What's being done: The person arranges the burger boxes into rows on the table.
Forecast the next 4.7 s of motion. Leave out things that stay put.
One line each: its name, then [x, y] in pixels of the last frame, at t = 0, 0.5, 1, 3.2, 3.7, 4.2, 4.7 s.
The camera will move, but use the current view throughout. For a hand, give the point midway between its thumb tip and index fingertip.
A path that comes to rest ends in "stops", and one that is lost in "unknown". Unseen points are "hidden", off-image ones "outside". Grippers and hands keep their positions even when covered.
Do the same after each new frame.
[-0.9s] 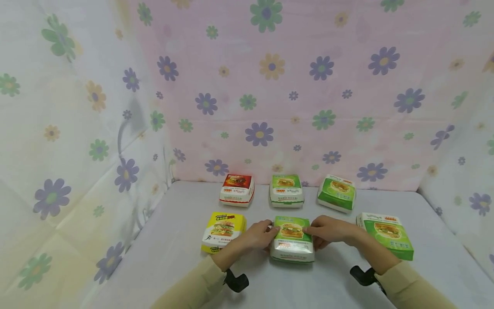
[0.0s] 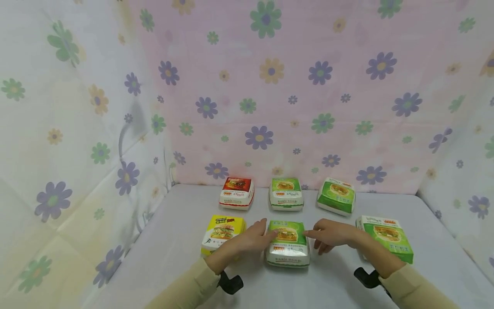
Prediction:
left hand: [268, 225] [282, 215] [286, 225] [320, 196] [322, 210] unknown
right hand: [303, 237] [313, 228] [325, 220] [343, 194] [338, 193] [347, 194] [348, 202]

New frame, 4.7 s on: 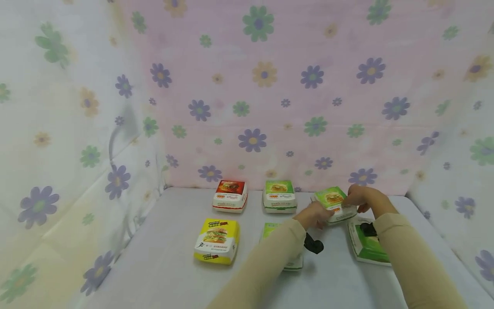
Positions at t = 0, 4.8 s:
right hand: [341, 204] [369, 230]

